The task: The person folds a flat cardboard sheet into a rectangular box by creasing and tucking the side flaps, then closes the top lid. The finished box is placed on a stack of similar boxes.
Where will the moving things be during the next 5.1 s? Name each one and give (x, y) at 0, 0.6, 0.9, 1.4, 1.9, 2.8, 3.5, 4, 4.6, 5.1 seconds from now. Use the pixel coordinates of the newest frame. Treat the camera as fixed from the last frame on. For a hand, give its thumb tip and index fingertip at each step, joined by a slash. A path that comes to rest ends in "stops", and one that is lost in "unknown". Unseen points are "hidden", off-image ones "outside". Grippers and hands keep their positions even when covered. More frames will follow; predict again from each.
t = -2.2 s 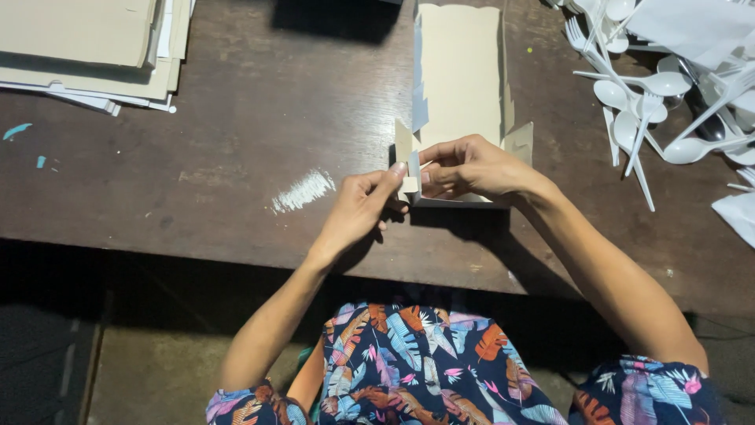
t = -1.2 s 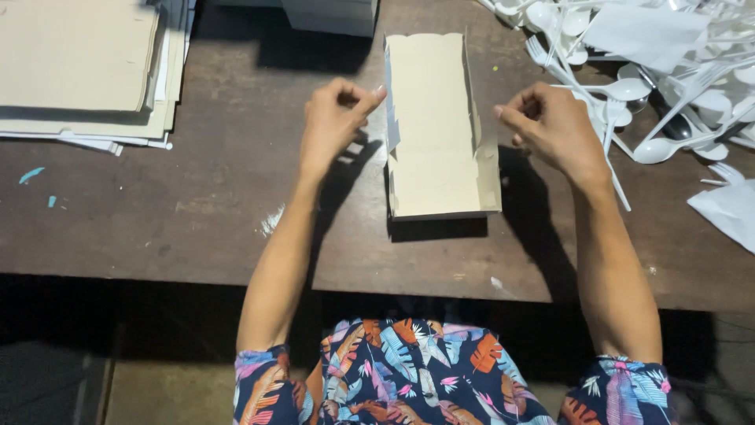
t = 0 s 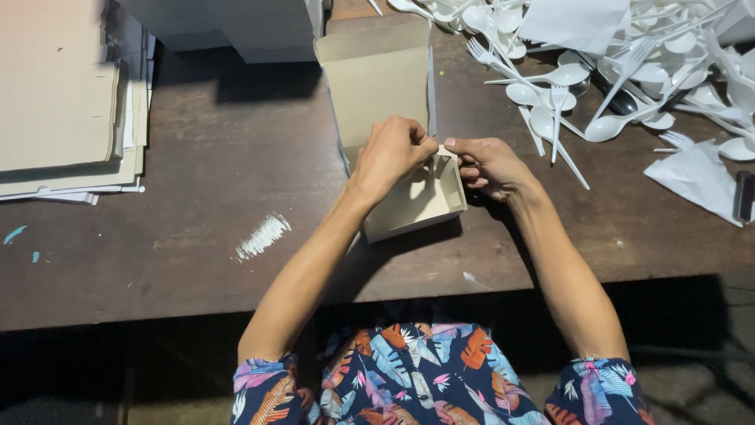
white cardboard box: (392, 136) (394, 138) (393, 139) (387, 138) (386, 142) (385, 148) (379, 158) (382, 159) stops
left hand: (436, 141)/(425, 155) (443, 143)/(433, 154) (436, 149)/(437, 155) (436, 150)/(433, 145) (443, 155)/(439, 145) (336, 189)/(335, 188) (328, 178)/(335, 189) (337, 177)/(338, 190) (332, 177)/(337, 193) (331, 177)/(322, 175)
right hand: (448, 144)/(451, 157) (447, 149)/(448, 157) (444, 148)/(445, 159) (452, 150)/(443, 153) (438, 150)/(437, 141) (339, 175)/(343, 167) (356, 187)/(357, 182) (348, 179)/(349, 181) (342, 180)/(344, 174) (340, 181)/(340, 179)

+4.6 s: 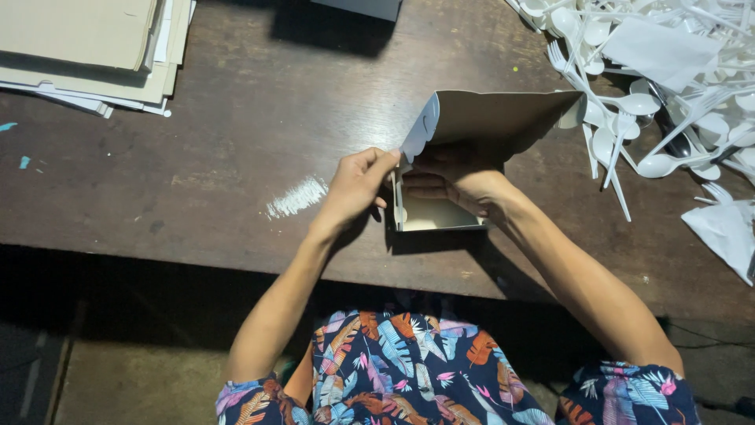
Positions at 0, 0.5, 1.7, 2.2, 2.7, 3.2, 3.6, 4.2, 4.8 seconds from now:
white cardboard box: (460, 156) (460, 155) (478, 164) (474, 163) (468, 161) (473, 164) (473, 165) (472, 167) (462, 168)
left hand: (398, 156)/(396, 174) (402, 157)/(385, 152) (591, 139)/(575, 129) (544, 146)/(541, 134) (542, 149)/(555, 135) (557, 146)/(556, 145) (545, 146)/(546, 144) (537, 150)/(542, 149) (518, 157)/(503, 164)
right hand: (410, 162)/(404, 154) (408, 163)/(399, 160) (543, 131)/(561, 123) (550, 134)/(549, 125) (542, 132)/(545, 123) (541, 133)/(545, 122) (547, 132)/(548, 123) (542, 144)/(548, 134) (541, 147)/(546, 132)

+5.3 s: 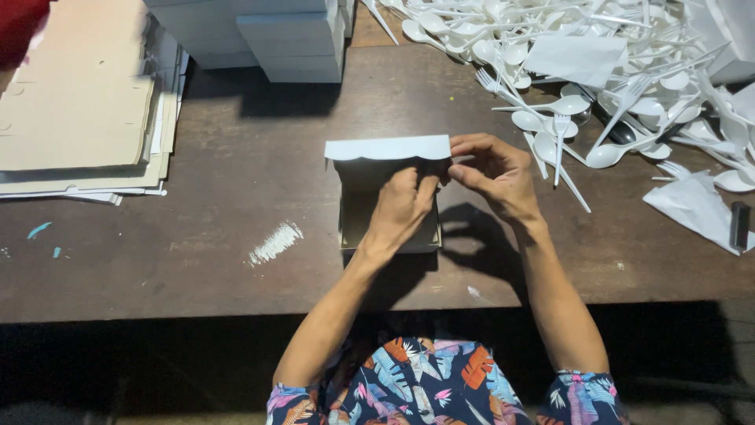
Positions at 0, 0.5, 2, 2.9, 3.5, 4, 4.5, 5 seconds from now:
white cardboard box: (387, 191) (414, 180) (404, 187) (414, 190) (418, 186) (415, 178) (419, 169) (419, 168)
left hand: (438, 176)/(431, 192) (434, 200)/(423, 201) (362, 173)/(362, 162) (360, 164)/(360, 159) (363, 160)/(359, 157) (363, 162)/(353, 159) (364, 166)/(365, 157) (364, 168)/(364, 148)
right hand: (446, 170)/(450, 151) (480, 139)/(485, 134) (377, 153)/(378, 150) (365, 173)/(364, 161) (369, 164)/(374, 156) (369, 169)/(371, 155) (380, 164)/(380, 144) (380, 155)/(380, 146)

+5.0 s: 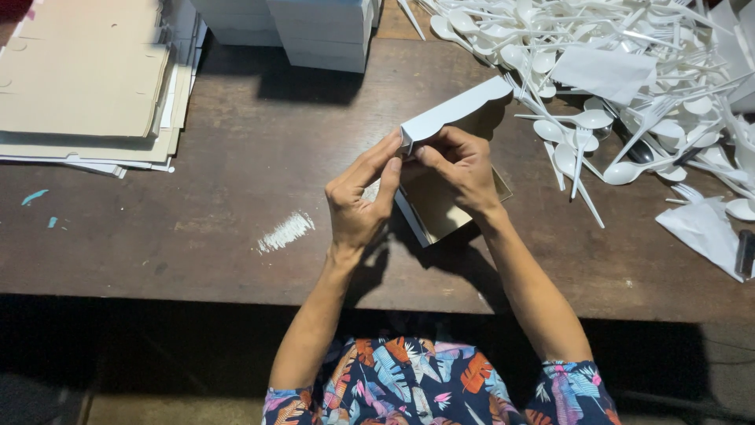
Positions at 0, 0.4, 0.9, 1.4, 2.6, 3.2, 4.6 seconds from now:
white cardboard box: (454, 165) (451, 166) (448, 165) (444, 163) (432, 185) (428, 184) (420, 202)
left hand: (400, 160)/(403, 140) (404, 155)/(399, 152) (390, 143)/(389, 137) (390, 143)/(391, 126) (382, 223)/(390, 207) (389, 234)/(392, 212) (406, 250)/(398, 179)
right hand: (411, 149)/(412, 140) (413, 146)/(415, 148) (412, 143)/(409, 154) (496, 148)/(502, 137) (492, 199)/(502, 168) (482, 209)/(493, 182) (451, 176)/(466, 157)

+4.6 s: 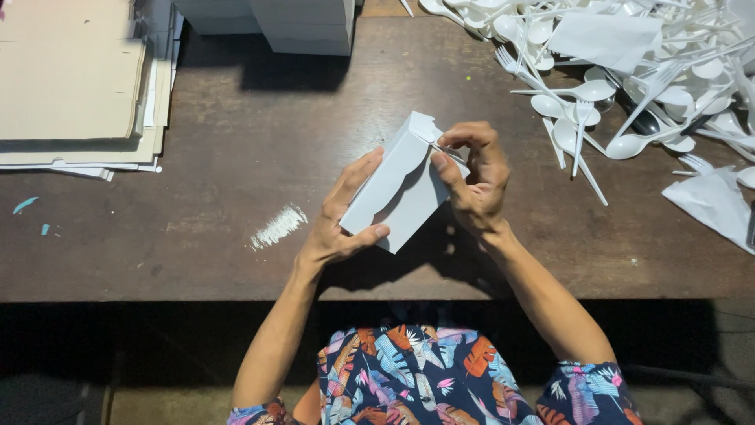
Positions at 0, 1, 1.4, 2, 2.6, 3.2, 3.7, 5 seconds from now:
white cardboard box: (403, 183) (430, 179) (433, 192) (428, 190) (395, 162) (398, 167) (402, 177) (407, 139)
left hand: (393, 233)/(380, 160) (400, 221)/(389, 173) (399, 224)/(394, 175) (409, 271)/(394, 171) (324, 199)/(325, 132) (334, 115)/(365, 114) (335, 125)/(351, 122) (385, 165)/(358, 117)
right hand: (434, 154)/(448, 133) (490, 165)/(457, 150) (412, 249)/(439, 143) (545, 143)/(495, 99) (431, 180)/(454, 139) (461, 110)/(418, 128) (449, 114)/(425, 136) (437, 161)/(461, 112)

